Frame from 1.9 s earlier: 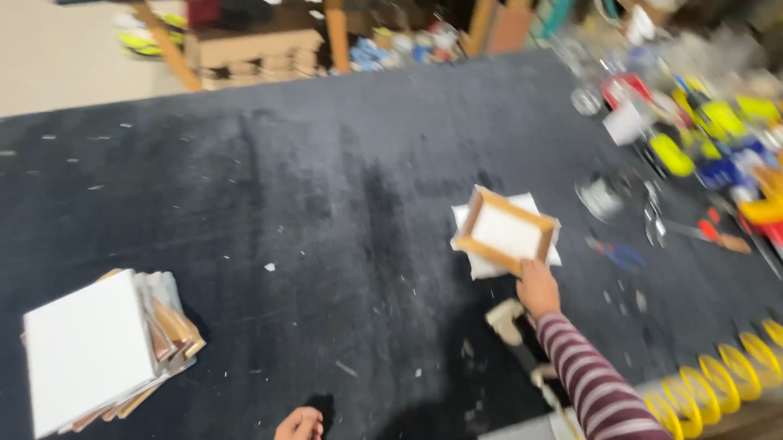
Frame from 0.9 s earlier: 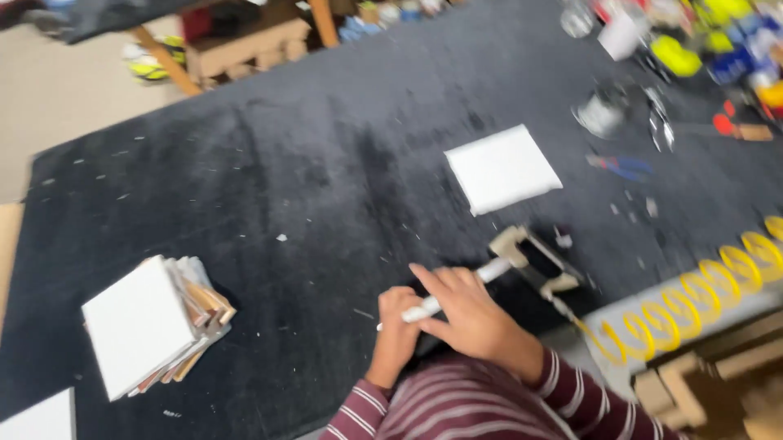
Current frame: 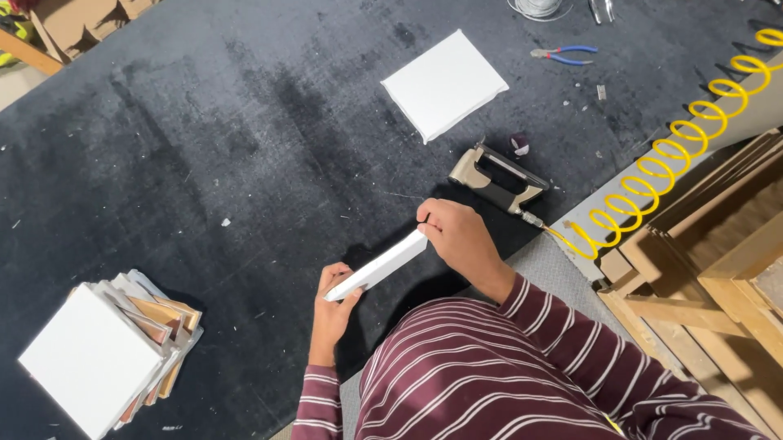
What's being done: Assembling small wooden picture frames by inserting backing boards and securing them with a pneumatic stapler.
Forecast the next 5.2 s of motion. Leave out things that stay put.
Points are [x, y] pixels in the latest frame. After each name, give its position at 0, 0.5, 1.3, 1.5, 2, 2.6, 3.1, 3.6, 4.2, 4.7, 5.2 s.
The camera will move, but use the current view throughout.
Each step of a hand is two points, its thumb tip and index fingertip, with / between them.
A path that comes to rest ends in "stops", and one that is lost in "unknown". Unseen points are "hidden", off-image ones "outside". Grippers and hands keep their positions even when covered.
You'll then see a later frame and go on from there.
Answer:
small white canvas on wooden frame: [377, 265] [377, 264] [400, 255] [395, 259] [397, 252] [397, 245] [393, 246] [385, 254] [372, 267] [372, 265] [362, 284]
pneumatic stapler with yellow coiled hose: [497, 180] [497, 180] [497, 180] [493, 174] [496, 242] [488, 246] [492, 241] [491, 230] [475, 193] stops
left hand: [361, 287]/[359, 278] [423, 240]/[421, 227] [438, 236]/[434, 239] [430, 231]/[426, 239] [434, 236]/[427, 222] [435, 230]/[434, 233] [437, 240]/[433, 231] [414, 247]/[405, 236] [345, 300]/[343, 284] [379, 275]/[383, 262] [421, 245]/[419, 244]
right hand: [419, 228]/[418, 223] [427, 235]/[431, 230] [434, 223]/[432, 214] [476, 204]/[479, 168] [503, 214]/[498, 234] [490, 219]/[480, 238] [487, 216]/[486, 246] [486, 210]/[484, 233] [456, 210]/[462, 188] [418, 239]/[427, 245] [424, 251]/[424, 249]

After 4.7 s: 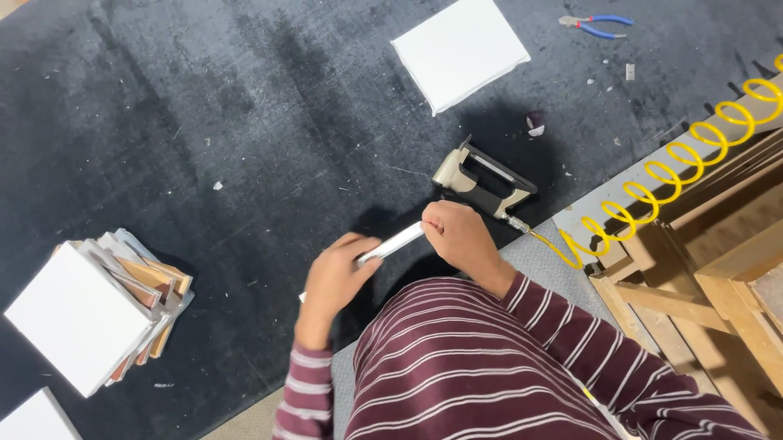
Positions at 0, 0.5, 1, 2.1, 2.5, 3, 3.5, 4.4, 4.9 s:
small white canvas on wooden frame: [373, 254] [361, 271] [363, 268] stops
pneumatic stapler with yellow coiled hose: [483, 180] [483, 180] [483, 180] [497, 240] [490, 240] stops
left hand: [380, 260]/[385, 246] [426, 232]/[423, 230] [431, 232]/[428, 231] [432, 232]/[426, 232] [432, 232]/[427, 231] [431, 230]/[427, 229] stops
right hand: [423, 224]/[432, 232] [427, 235]/[427, 232] [425, 231]/[428, 232] [496, 202]/[487, 233] [485, 198]/[480, 243] [494, 201]/[484, 233] stops

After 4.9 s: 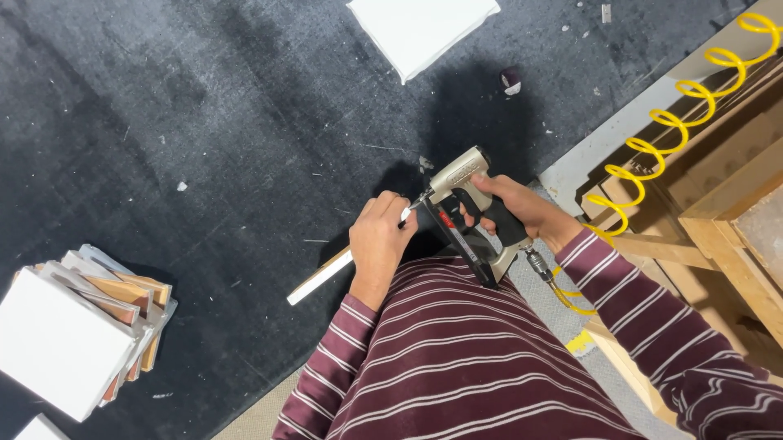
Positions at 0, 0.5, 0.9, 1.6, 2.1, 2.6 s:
small white canvas on wooden frame: [347, 257] [348, 257] [348, 255] [347, 254] [357, 227] [323, 236]
pneumatic stapler with yellow coiled hose: [471, 215] [471, 214] [471, 212] [471, 212] [481, 178] [457, 148]
left hand: [409, 213]/[407, 208] [409, 212]/[409, 208] [408, 211]/[409, 208] [407, 217]/[393, 190] [362, 228]/[348, 216] [280, 288]/[304, 242]
right hand: [468, 177]/[462, 209] [467, 175]/[461, 209] [466, 174]/[462, 207] [464, 174]/[463, 208] [484, 141]/[482, 172] [433, 158]/[446, 127]

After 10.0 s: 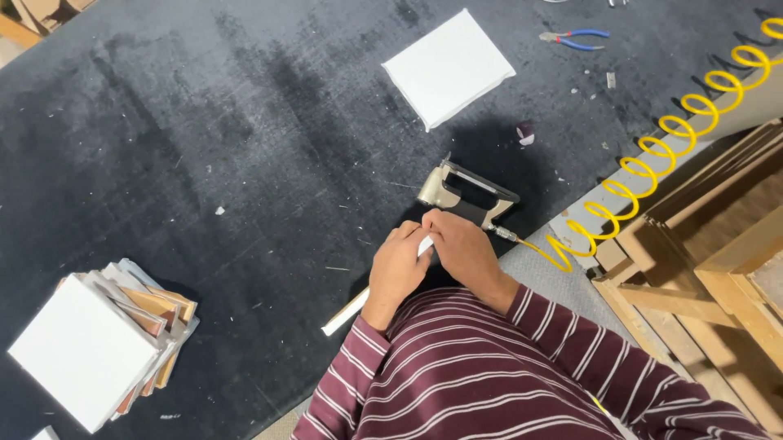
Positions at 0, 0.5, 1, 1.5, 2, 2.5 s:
pneumatic stapler with yellow coiled hose: [467, 197] [467, 197] [467, 197] [469, 195] [494, 227] [492, 235]
left hand: [433, 251]/[433, 239] [430, 243]/[428, 239] [437, 239]/[433, 244] [432, 235]/[431, 242] [433, 237]/[428, 220] [433, 241]/[433, 231]
right hand: [432, 236]/[428, 235] [432, 239]/[432, 228] [438, 237]/[437, 228] [454, 219]/[455, 188] [485, 205]/[497, 226] [483, 211]/[486, 239]

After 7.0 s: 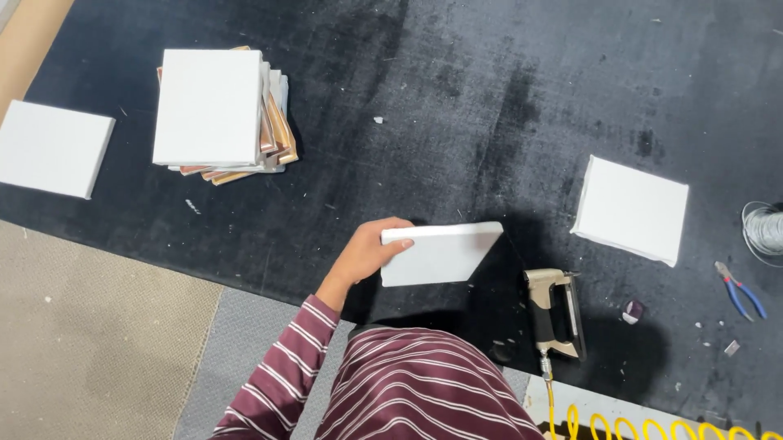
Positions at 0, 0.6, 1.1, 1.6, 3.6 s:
small white canvas on wooden frame: [438, 252] [260, 132] [133, 49] [198, 94] [241, 97]
small white canvas on wooden frame: [631, 210] [631, 210] [631, 210] [631, 210] [650, 186]
left hand: [409, 241]/[412, 227] [181, 170]/[188, 156] [159, 115]/[146, 66] [196, 160]/[203, 132] [301, 207]/[284, 186]
right hand: [747, 229]/[758, 200] [629, 268]/[634, 243] unknown

